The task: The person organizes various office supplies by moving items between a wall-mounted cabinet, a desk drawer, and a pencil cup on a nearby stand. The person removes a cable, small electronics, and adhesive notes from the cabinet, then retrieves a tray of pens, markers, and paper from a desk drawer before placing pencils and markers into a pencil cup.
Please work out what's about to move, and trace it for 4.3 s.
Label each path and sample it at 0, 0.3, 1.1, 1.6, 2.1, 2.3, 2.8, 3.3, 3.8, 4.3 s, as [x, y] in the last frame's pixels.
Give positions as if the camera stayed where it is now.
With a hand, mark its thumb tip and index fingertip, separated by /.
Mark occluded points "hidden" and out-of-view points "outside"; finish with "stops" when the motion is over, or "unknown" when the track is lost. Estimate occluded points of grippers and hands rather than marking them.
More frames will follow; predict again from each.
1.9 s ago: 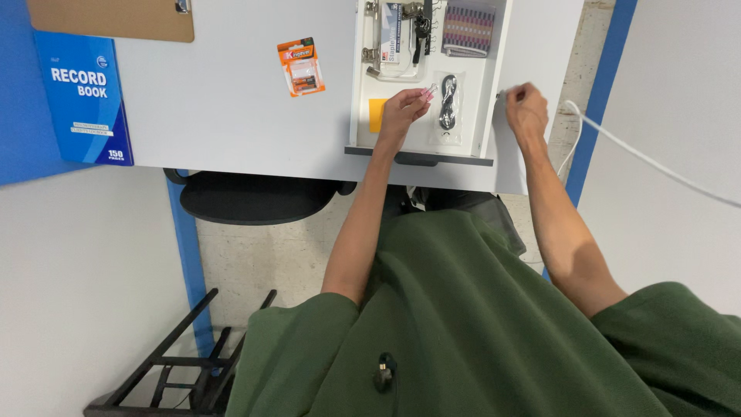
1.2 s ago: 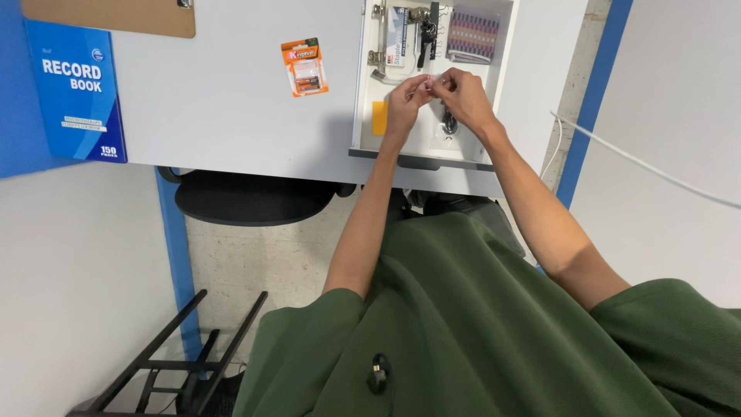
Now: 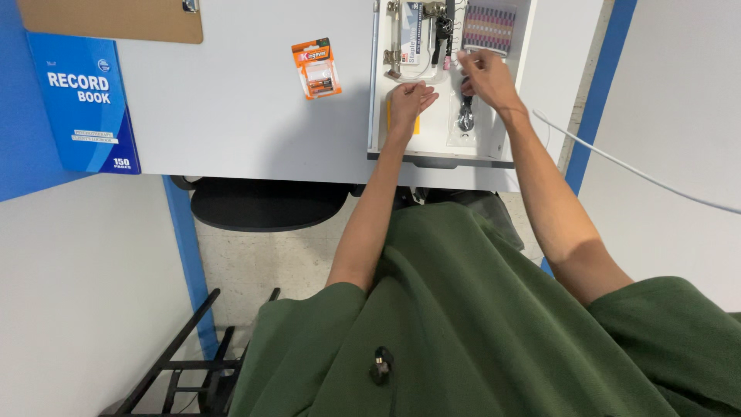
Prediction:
black cable in clear plastic bag: [465, 111] [465, 107] [497, 84] [540, 66] [515, 61] [470, 87] [434, 36] [422, 26] stops
left hand: [424, 79]/[426, 84] [410, 124]/[415, 102] [481, 108]/[477, 87] [497, 102]/[502, 74] [464, 82]/[472, 72] [445, 102]/[443, 96] [414, 108]/[411, 102] [415, 97]/[419, 96] [400, 76]/[401, 76] [398, 72]/[400, 69]
right hand: [460, 58]/[464, 69] [464, 108]/[490, 88] [493, 91]/[488, 92] [550, 69]/[537, 78] [526, 59]/[518, 61] [487, 80]/[478, 74] [437, 47]/[447, 28] [430, 35]/[435, 18] [423, 37]/[432, 21] [423, 82]/[437, 51]

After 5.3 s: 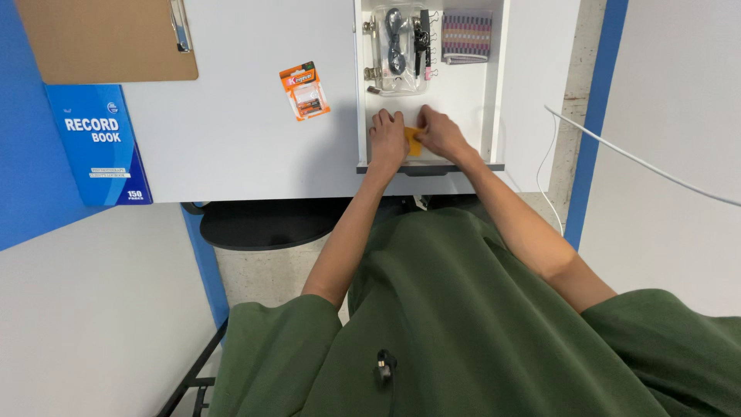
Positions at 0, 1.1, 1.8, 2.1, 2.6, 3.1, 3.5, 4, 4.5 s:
small pink binder clip: [427, 73] [427, 73] [427, 73] [427, 73] [427, 73] [427, 73] [428, 75] [430, 85] [431, 89]
black cable in clear plastic bag: [395, 44] [395, 44] [395, 44] [395, 44] [395, 44] [395, 44] [398, 45] [399, 55] [400, 60]
yellow sticky note pad: [412, 141] [520, 70] stops
white drawer with grey front: [431, 83] [431, 83] [431, 83] [431, 83] [431, 83] [432, 87] [431, 86] [431, 95] [431, 100]
left hand: [401, 137]/[398, 120] [385, 104]/[358, 89] [369, 107]/[358, 87] [369, 106]/[358, 87] [372, 104]/[351, 88] [372, 123]/[360, 102] [371, 136]/[361, 121] [369, 143]/[362, 121] [368, 147]/[362, 127]
right hand: [416, 138]/[422, 126] [540, 88]/[546, 83] [424, 90]/[422, 81] [424, 90]/[424, 75] [446, 89]/[450, 79] [488, 110]/[504, 116] [486, 124]/[500, 123] [489, 136]/[499, 143] [492, 139]/[503, 144]

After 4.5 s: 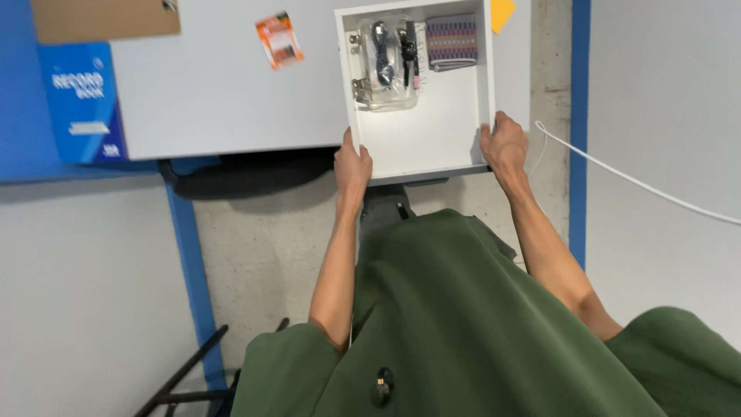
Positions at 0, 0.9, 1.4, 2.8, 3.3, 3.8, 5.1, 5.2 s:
small pink binder clip: [417, 82] [457, 258] [438, 206] [436, 180] [436, 173] [435, 177] hidden hidden
black cable in clear plastic bag: [383, 56] [434, 249] [420, 197] [419, 173] [418, 168] [417, 172] hidden hidden
white drawer with grey front: [418, 93] [458, 262] [440, 211] [439, 189] [438, 185] [437, 188] [433, 173] [433, 175]
left hand: [360, 147]/[352, 127] [423, 302]/[416, 288] [408, 242]/[402, 231] [405, 214]/[399, 202] [406, 210]/[399, 198] [403, 210]/[398, 199] [391, 197]/[395, 195] [385, 206]/[406, 202]
right hand: [483, 125]/[495, 129] [503, 278]/[510, 276] [476, 229]/[481, 230] [474, 202]/[480, 206] [474, 195]/[479, 199] [473, 199]/[478, 202] [469, 173]/[478, 170] [467, 174]/[472, 167]

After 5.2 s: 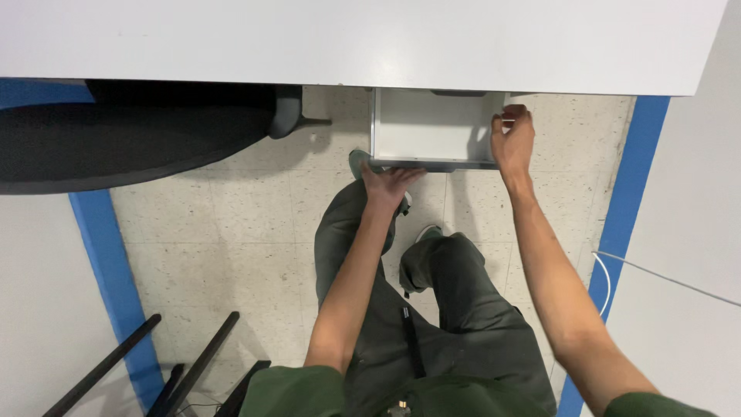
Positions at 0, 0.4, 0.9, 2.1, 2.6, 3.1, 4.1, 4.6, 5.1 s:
white drawer with grey front: [438, 122] [438, 111] [437, 103] [439, 104] [441, 98] [441, 108] [441, 120] [442, 100] [444, 95]
left hand: [356, 159]/[391, 163] [362, 142]/[406, 131] [358, 114]/[405, 105] [374, 93]/[388, 90] [356, 98]/[384, 103] [388, 118]/[393, 121] [393, 145]/[399, 143] [354, 109]/[383, 101] [353, 92]/[386, 92]
right hand: [494, 120]/[503, 112] [473, 110]/[468, 97] [480, 99]/[465, 94] [455, 105]/[448, 107] [454, 106]/[447, 107] [450, 143]/[445, 148] [455, 149]/[436, 154] [460, 103]/[443, 106] [455, 96]/[445, 90]

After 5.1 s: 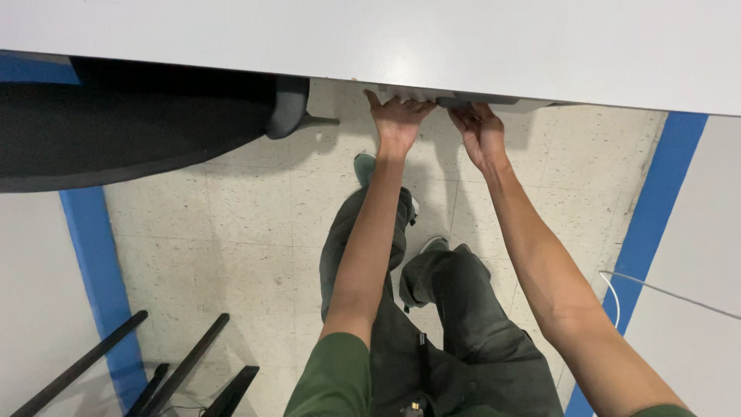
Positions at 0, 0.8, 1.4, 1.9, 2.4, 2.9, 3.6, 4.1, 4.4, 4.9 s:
small pink binder clip: hidden hidden hidden [460, 119] [464, 144] [464, 116] [466, 104] [465, 104] [465, 104] hidden
white drawer with grey front: [462, 101] [461, 99] [462, 129] [459, 153] [461, 165] [462, 153] [464, 145] [465, 144] [465, 144] [463, 118]
left hand: [362, 92]/[398, 94] [372, 100]/[394, 99] [413, 148]/[416, 149] [417, 192]/[414, 197] [416, 221]/[411, 217] [418, 195]/[417, 193] [418, 191]/[419, 189] [419, 194]/[420, 186] [420, 191]/[421, 185] [420, 145]/[419, 144]
right hand: [475, 102]/[463, 95] [474, 104]/[466, 103] [478, 173]/[460, 172] [474, 202]/[452, 207] [473, 234]/[454, 234] [476, 206]/[455, 207] [476, 144]/[470, 139] [456, 121]/[447, 114] [477, 145]/[462, 144] [491, 168]/[472, 159]

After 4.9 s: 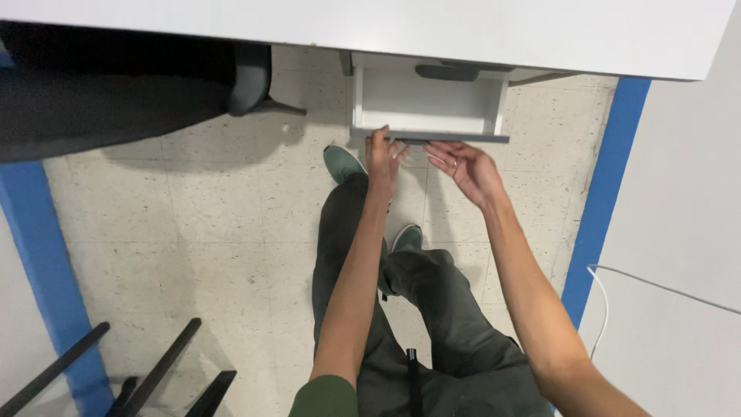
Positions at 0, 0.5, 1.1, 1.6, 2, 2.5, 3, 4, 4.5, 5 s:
small pink binder clip: hidden hidden hidden hidden hidden hidden hidden [427, 120] [427, 143] [426, 148]
black cable in clear plastic bag: hidden hidden hidden hidden hidden hidden hidden [401, 115] [400, 134] [400, 138]
white drawer with grey front: [430, 101] [423, 84] [429, 95] [431, 90] [430, 88] [440, 95] [431, 108] [427, 154] [429, 176] [429, 179]
left hand: [389, 129]/[388, 129] [374, 117]/[386, 105] [365, 102]/[384, 82] [370, 100]/[383, 78] [360, 109]/[375, 85] [379, 84]/[345, 65] [366, 105]/[343, 72] [370, 176]/[344, 153] [370, 199]/[344, 174] [371, 207]/[352, 181]
right hand: [457, 146]/[439, 140] [457, 90]/[440, 85] [443, 99]/[432, 92] [442, 90]/[434, 91] [440, 90]/[430, 89] [443, 92]/[428, 87] [443, 102]/[430, 96] [456, 202]/[455, 171] [453, 216]/[445, 187] [453, 220]/[444, 191]

